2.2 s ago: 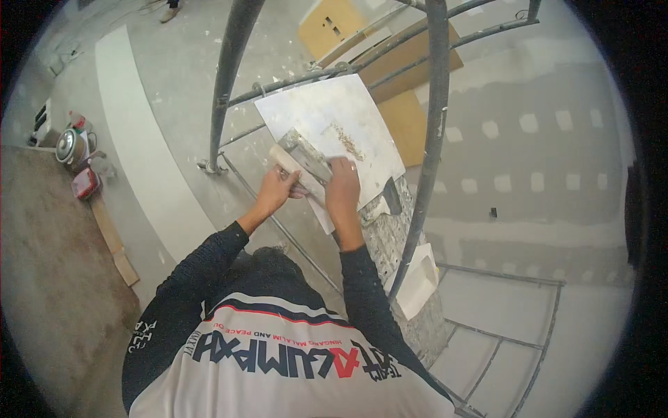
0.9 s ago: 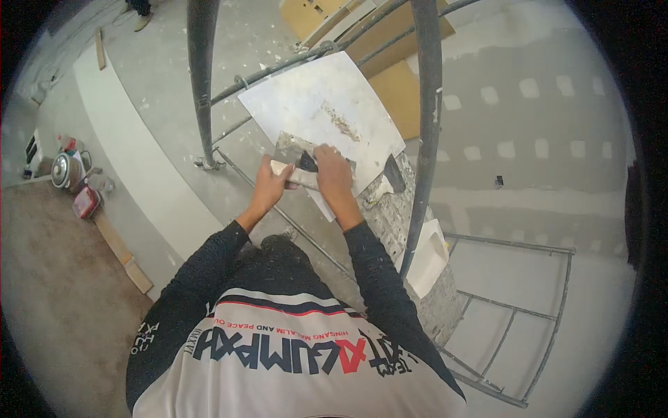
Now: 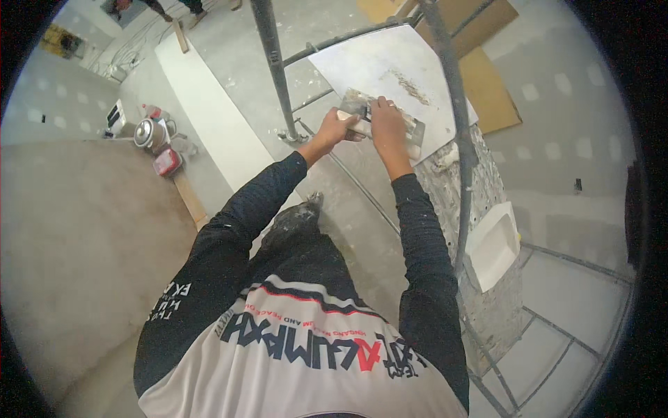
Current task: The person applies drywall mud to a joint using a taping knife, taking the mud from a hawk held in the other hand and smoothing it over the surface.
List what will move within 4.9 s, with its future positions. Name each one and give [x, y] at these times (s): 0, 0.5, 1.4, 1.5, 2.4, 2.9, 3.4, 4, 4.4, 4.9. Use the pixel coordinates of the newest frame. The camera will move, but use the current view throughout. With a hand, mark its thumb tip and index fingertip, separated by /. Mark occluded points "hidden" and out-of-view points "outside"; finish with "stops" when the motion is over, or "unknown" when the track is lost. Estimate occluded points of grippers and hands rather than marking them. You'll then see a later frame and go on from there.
wide taping knife with wooden handle: [372, 119] [374, 121] [382, 127] [383, 129] [377, 121] [382, 124] [383, 115] stops
left hand: [357, 112]/[350, 109] [361, 112]/[355, 111] [369, 128]/[367, 127] [370, 128]/[368, 128] [367, 127]/[364, 123] [370, 128]/[370, 127] [374, 114]/[366, 110] [376, 120]/[372, 122] [377, 122]/[374, 122] [373, 120]/[370, 117]
right hand: [376, 111]/[377, 106] [374, 127]/[372, 122] [390, 124]/[384, 115] [388, 126]/[382, 117] [382, 123]/[380, 116] [381, 113]/[377, 106] [397, 118]/[391, 106] [376, 107]/[373, 97] [376, 108]/[369, 95] [373, 114]/[368, 101]

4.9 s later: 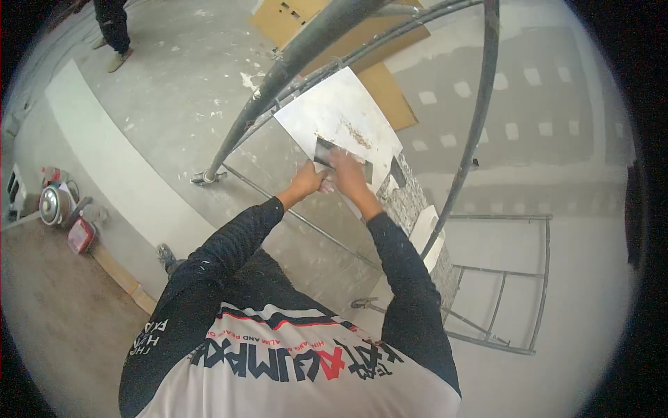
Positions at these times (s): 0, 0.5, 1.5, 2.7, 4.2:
right hand: [331, 163]/[326, 152] [342, 173]/[336, 162] [351, 160]/[346, 153] [332, 156]/[327, 147] [350, 168]/[345, 161]

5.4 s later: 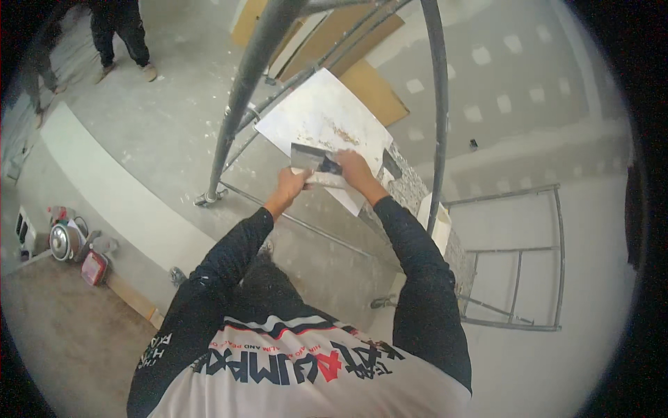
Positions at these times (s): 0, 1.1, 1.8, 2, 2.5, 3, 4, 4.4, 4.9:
wide taping knife with wooden handle: [318, 167] [299, 157] [275, 149] [275, 162] [248, 203] [236, 224] [261, 210] [301, 130] [304, 135]
small plaster-stained metal scraper: [331, 156] [332, 165] [324, 175] [327, 156] [312, 136] [321, 135] [337, 134] [348, 161] [330, 165]
left hand: [313, 167]/[311, 169] [281, 154]/[276, 152] [266, 145]/[259, 139] [264, 162]/[256, 153] [233, 207]/[227, 192] [218, 227]/[213, 214] [244, 206]/[240, 193] [292, 118]/[277, 97] [305, 158]/[289, 108]
right hand: [344, 163]/[335, 158] [343, 175]/[338, 169] [334, 180]/[331, 175] [332, 167]/[330, 161] [319, 144]/[320, 139] [319, 120]/[320, 114] [338, 146]/[337, 138] [357, 168]/[353, 157] [337, 174]/[332, 166]

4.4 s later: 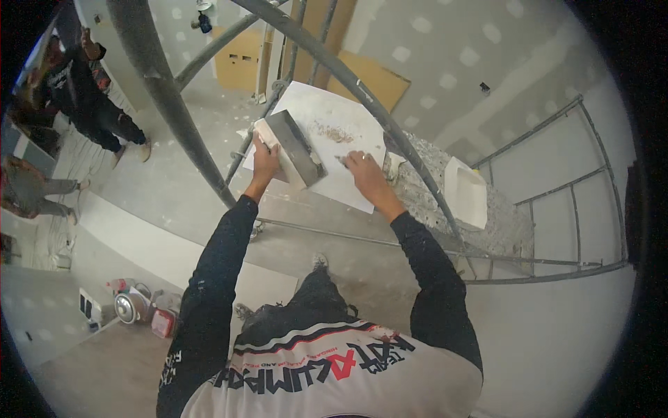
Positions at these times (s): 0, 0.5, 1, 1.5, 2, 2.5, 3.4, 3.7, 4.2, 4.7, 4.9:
small plaster-stained metal scraper: [343, 161] [328, 172] [322, 160] [328, 162] [317, 149] [307, 144] [326, 182] [336, 185] [329, 172] stops
left hand: [276, 143]/[255, 130] [306, 173]/[273, 134] [310, 173]/[277, 133] stops
right hand: [356, 165]/[347, 156] [339, 178]/[331, 172] [334, 166]/[325, 160] [333, 162]/[326, 160] [327, 153]/[317, 149] [315, 148]/[306, 145] [331, 184]/[324, 180] [342, 184]/[334, 180] [339, 175]/[330, 170] stops

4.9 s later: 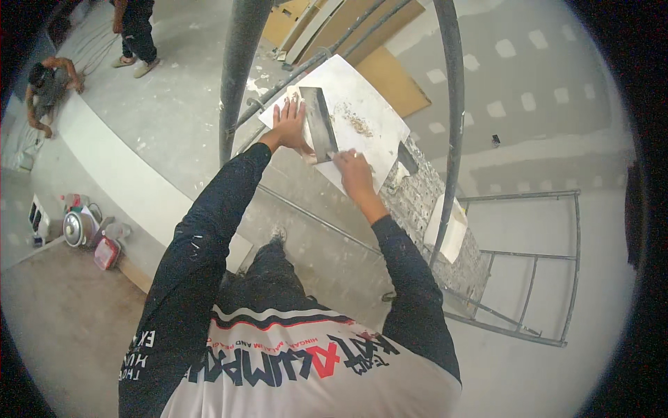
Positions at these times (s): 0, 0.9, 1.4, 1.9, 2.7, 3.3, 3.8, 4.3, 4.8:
wide taping knife with wooden handle: [315, 124] [301, 124] [305, 99] [351, 119] [359, 105] [352, 90] [347, 105] [345, 124] [337, 133]
small plaster-stained metal scraper: [333, 156] [359, 154] [373, 153] [353, 125] [343, 145] [382, 179] [370, 155] [362, 157] [376, 138]
left hand: [311, 154]/[300, 98] [299, 128]/[274, 102] [306, 94]/[301, 76] [353, 107]/[347, 102] [360, 92]/[354, 88] [342, 74]/[344, 71] [340, 89]/[336, 85] [338, 105]/[337, 105] [326, 113]/[324, 111]
right hand: [343, 164]/[335, 154] [361, 153]/[360, 148] [378, 161]/[379, 155] [360, 120]/[368, 112] [355, 141]/[361, 136] [385, 175]/[386, 171] [366, 168]/[370, 147] [354, 165]/[362, 145] [369, 153]/[375, 135]

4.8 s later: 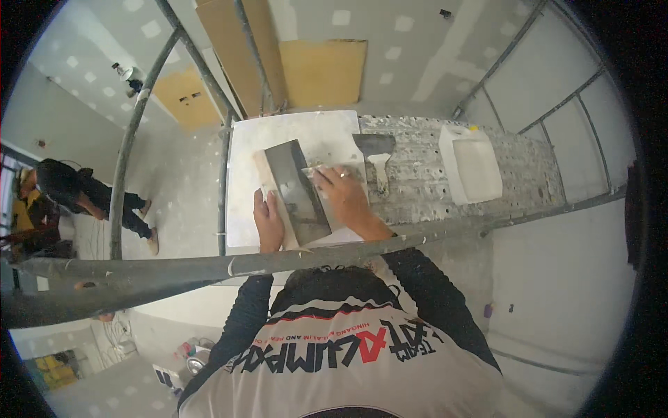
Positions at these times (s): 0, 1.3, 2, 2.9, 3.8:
wide taping knife with wooden handle: [293, 194] [274, 214] stops
small plaster-stained metal scraper: [322, 172] [290, 206] [294, 208] [284, 197] [272, 179]
left hand: [267, 193]/[267, 188] [264, 216]/[250, 200] stops
right hand: [328, 190]/[318, 171] [302, 212]/[292, 208] [306, 209]/[295, 207] [287, 199]/[286, 197] [277, 179]/[275, 178]

